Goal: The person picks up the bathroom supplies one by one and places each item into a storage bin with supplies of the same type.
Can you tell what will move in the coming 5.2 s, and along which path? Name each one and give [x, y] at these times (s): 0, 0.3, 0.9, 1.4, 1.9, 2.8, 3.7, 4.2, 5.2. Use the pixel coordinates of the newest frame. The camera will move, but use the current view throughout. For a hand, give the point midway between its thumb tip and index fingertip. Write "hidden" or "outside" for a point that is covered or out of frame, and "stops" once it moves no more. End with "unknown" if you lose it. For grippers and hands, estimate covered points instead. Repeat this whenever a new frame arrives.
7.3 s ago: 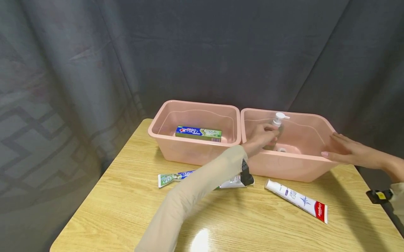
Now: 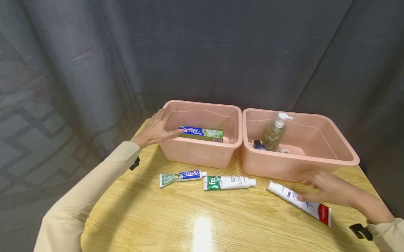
white and red Colgate toothpaste tube: [300, 202] [300, 202] [300, 202] [300, 201] [300, 201] [300, 201] [300, 198] [300, 193] [296, 187]
right hand: [299, 190] [297, 191] [297, 200] [297, 202] [296, 203] [296, 202] [296, 199] [297, 194] [292, 187]

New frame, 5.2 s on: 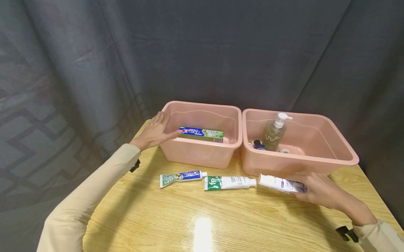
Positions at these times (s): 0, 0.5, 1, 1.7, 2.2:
white and red Colgate toothpaste tube: [296, 187] [296, 186] [294, 183] [291, 175] [287, 169]
right hand: [292, 187] [292, 187] [290, 183] [286, 175] [284, 169]

